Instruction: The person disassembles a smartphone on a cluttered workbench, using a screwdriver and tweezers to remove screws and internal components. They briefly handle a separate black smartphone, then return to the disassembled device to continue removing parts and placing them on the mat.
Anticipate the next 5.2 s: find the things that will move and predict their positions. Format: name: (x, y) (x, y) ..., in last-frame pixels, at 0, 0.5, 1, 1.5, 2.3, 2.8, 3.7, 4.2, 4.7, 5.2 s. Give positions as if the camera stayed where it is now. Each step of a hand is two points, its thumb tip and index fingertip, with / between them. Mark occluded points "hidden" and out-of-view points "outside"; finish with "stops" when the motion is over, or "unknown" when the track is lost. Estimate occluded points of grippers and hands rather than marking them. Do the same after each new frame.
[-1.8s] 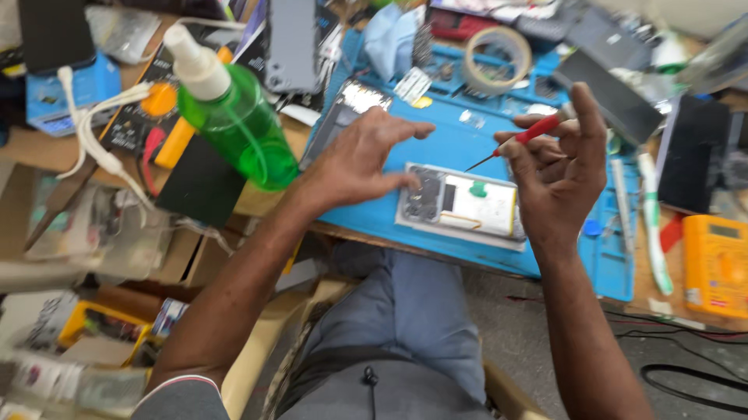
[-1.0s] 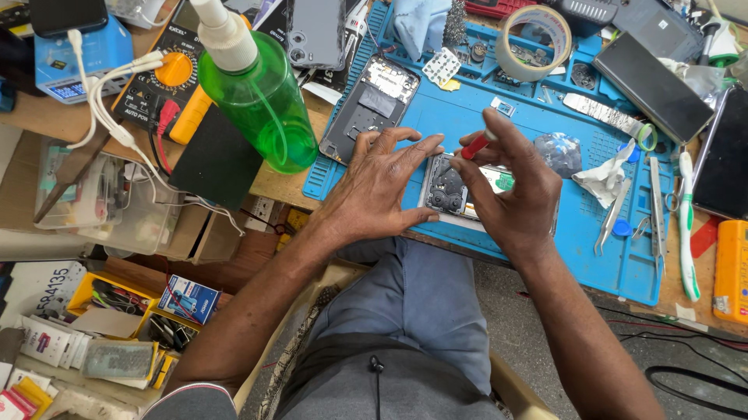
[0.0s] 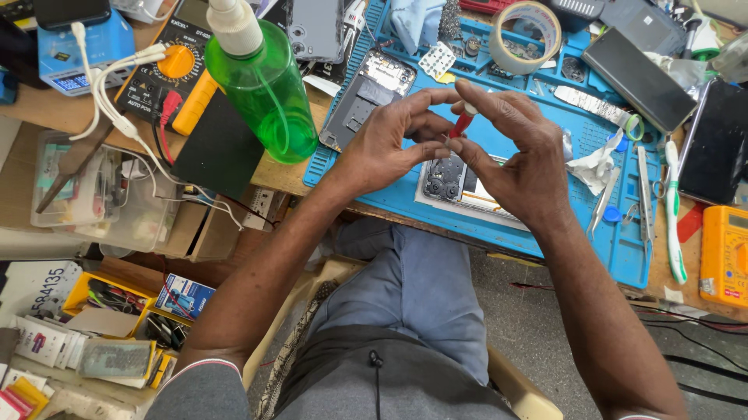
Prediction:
red precision screwdriver: (460, 125) (465, 127) (458, 133) (466, 147) hidden hidden (505, 109) (449, 126) (450, 126) (502, 111)
left hand: (449, 154)/(460, 96) (428, 207)/(441, 121) (426, 207)/(442, 119) (428, 205)/(439, 129) (411, 210)/(425, 146) (435, 114)/(414, 104) (465, 150)/(471, 104) (432, 158)/(440, 102) (409, 154)/(420, 139) (442, 158)/(435, 146)
right hand: (451, 149)/(464, 85) (449, 150)/(465, 88) (456, 152)/(461, 88) (457, 166)/(471, 106) (438, 177)/(442, 136) (427, 140)/(434, 112) (499, 131)/(513, 70) (431, 159)/(446, 79) (441, 149)/(455, 73) (483, 130)/(548, 55)

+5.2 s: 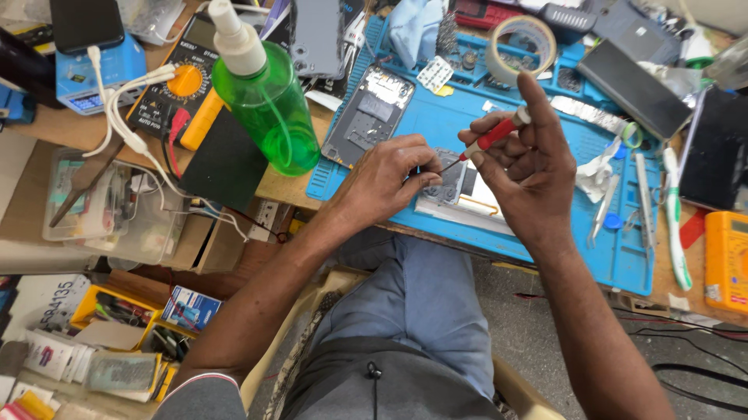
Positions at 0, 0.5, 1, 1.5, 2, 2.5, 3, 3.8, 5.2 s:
red precision screwdriver: (491, 136) (620, 163) (568, 168) (451, 168) (429, 169) (434, 168) (436, 165) (446, 168) (591, 163)
left hand: (436, 182)/(429, 171) (486, 102)/(487, 108) (435, 173)/(450, 129) (422, 210)/(427, 151) (424, 209)/(425, 153) (435, 187)/(432, 151) (433, 185)/(443, 140) (430, 192)/(435, 149) (482, 109)/(495, 105)
right hand: (474, 154)/(530, 83) (590, 161)/(688, 139) (540, 181)/(619, 147) (437, 185)/(463, 132) (421, 187)/(429, 135) (425, 191)/(424, 134) (425, 191)/(431, 132) (432, 186)/(443, 118) (559, 164)/(652, 137)

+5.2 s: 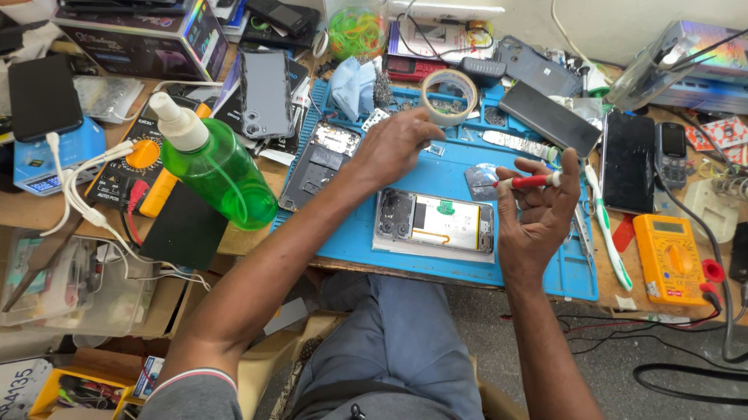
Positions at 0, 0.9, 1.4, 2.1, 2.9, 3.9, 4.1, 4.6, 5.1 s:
red precision screwdriver: (526, 182) (405, 203) (395, 199) (395, 197) (401, 198) (537, 173) (547, 178) (472, 202) (431, 207)
left hand: (430, 142)/(441, 138) (393, 240)/(390, 180) (388, 222)/(392, 172) (399, 215)/(399, 163) (385, 212)/(392, 187) (424, 148)/(424, 148) (434, 128)/(436, 132) (400, 235)/(411, 174) (394, 243)/(401, 180)
right hand: (501, 186)/(570, 155) (396, 218)/(409, 176) (391, 212)/(385, 170) (390, 214)/(389, 166) (403, 218)/(398, 162) (507, 181)/(589, 151) (517, 183)/(595, 158) (456, 213)/(502, 174) (419, 223)/(441, 179)

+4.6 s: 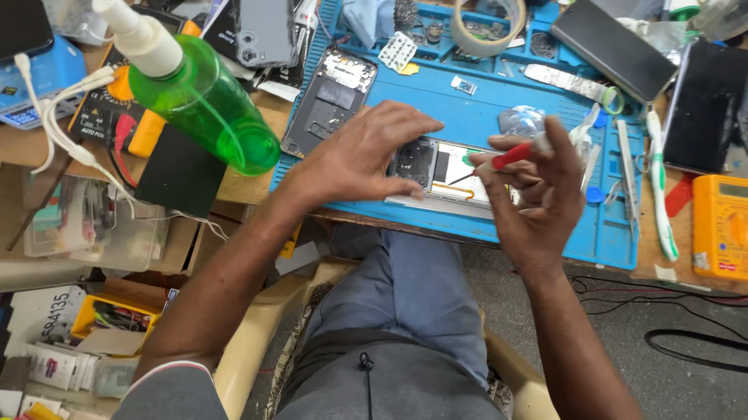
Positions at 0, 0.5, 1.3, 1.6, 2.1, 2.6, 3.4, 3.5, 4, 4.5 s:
red precision screwdriver: (508, 157) (457, 163) (428, 161) (430, 154) (436, 148) (436, 154) (470, 142) (480, 134) (616, 141) (588, 158)
left hand: (417, 192)/(435, 121) (409, 201)/(422, 127) (427, 176)/(442, 118) (435, 177)/(440, 105) (440, 178)/(447, 108) (441, 183)/(443, 117) (413, 177)/(416, 162) (420, 179)/(418, 167) (459, 67)/(467, 69) (427, 196)/(446, 132)
right hand: (486, 170)/(553, 124) (440, 180)/(474, 128) (432, 177)/(423, 134) (432, 169)/(429, 127) (433, 162)/(439, 112) (425, 170)/(436, 121) (451, 160)/(497, 96) (460, 153)/(517, 89) (577, 142)/(683, 115) (557, 165)/(649, 142)

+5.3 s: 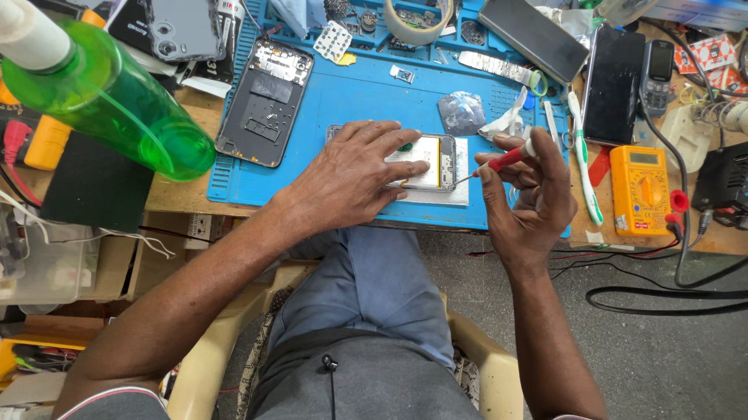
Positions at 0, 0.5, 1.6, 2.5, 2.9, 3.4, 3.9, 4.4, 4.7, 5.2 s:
red precision screwdriver: (505, 160) (499, 165) hidden (505, 180) (507, 186) (520, 175) (587, 173) (588, 172) (577, 174) (557, 162)
left hand: (402, 194)/(425, 169) (401, 191)/(427, 169) (471, 181)/(504, 122) (473, 206)/(503, 144) (470, 183)/(475, 167) (450, 190)/(456, 193) (462, 206)/(453, 204) (459, 191)/(460, 184) (416, 75)/(412, 62) (422, 143)/(438, 116)
right hand: (484, 170)/(537, 133) (471, 176)/(521, 145) (464, 189)/(483, 146) (490, 195)/(517, 145) (488, 202)/(525, 153) (496, 192)/(554, 140) (555, 183)/(652, 156) (557, 173)/(646, 154) (548, 174)/(630, 154) (526, 170)/(608, 144)

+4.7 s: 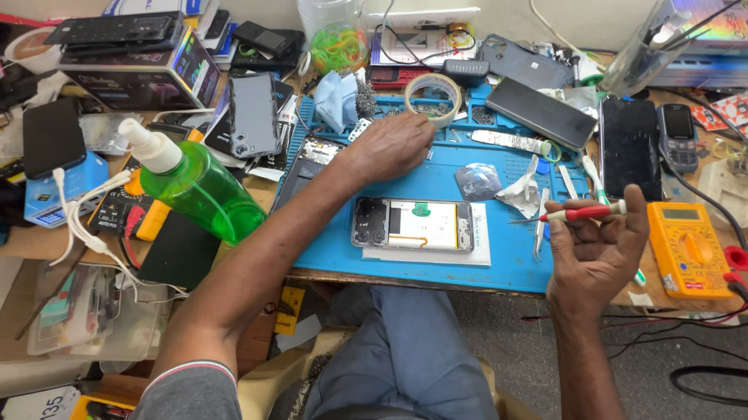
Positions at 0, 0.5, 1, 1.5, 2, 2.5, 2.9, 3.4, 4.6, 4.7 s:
red precision screwdriver: (581, 213) (558, 203) (493, 220) (470, 219) (472, 216) (474, 219) (477, 214) (480, 215) (561, 211) (561, 208)
left hand: (426, 144)/(422, 135) (434, 197)/(444, 174) (427, 251)/(442, 225) (432, 251)/(449, 219) (486, 237)/(492, 188) (474, 239)/(470, 187) (476, 232)/(484, 188) (447, 236)/(453, 222) (458, 238)/(460, 223) (456, 234)/(455, 221)
right hand: (555, 215)/(626, 191) (532, 214)/(601, 184) (476, 232)/(514, 192) (464, 244)/(474, 197) (471, 222)/(475, 185) (466, 221)/(469, 182) (464, 230)/(481, 183) (470, 232)/(489, 179) (538, 222)/(610, 185) (538, 222)/(610, 185)

